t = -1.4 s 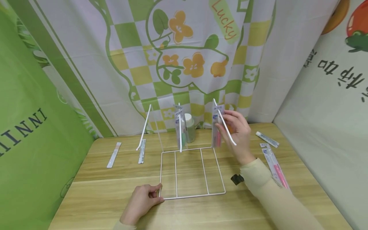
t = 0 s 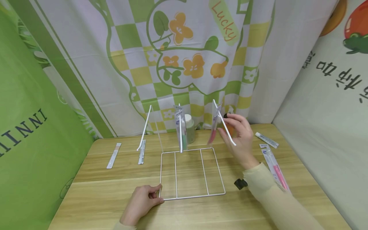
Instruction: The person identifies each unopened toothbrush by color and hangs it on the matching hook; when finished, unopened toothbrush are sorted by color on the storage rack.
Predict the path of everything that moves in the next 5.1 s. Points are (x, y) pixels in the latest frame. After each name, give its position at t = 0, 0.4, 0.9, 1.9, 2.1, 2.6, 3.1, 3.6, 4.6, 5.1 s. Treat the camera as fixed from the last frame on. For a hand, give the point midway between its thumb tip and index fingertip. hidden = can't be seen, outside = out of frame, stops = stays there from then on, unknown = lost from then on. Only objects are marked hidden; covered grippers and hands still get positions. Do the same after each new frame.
right hand: (223, 124) (236, 131) (259, 142) (270, 154) (270, 154) (269, 152) (269, 151) (269, 151) (270, 149) (267, 143)

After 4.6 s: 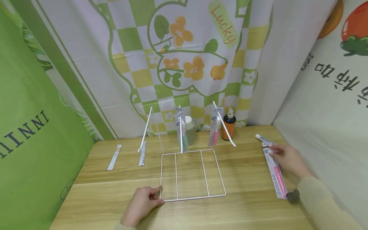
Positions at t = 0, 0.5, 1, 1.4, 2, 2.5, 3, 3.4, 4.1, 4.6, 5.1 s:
packaged pink toothbrush: (274, 170) (270, 166) (257, 166) (251, 171) (247, 176) (242, 171) (233, 159) (228, 153) (223, 140) (221, 135) hidden
right hand: (270, 150) (266, 144) (257, 146) (252, 153) (248, 159) (242, 155) (235, 146) (231, 141) (226, 130) (225, 128) unknown

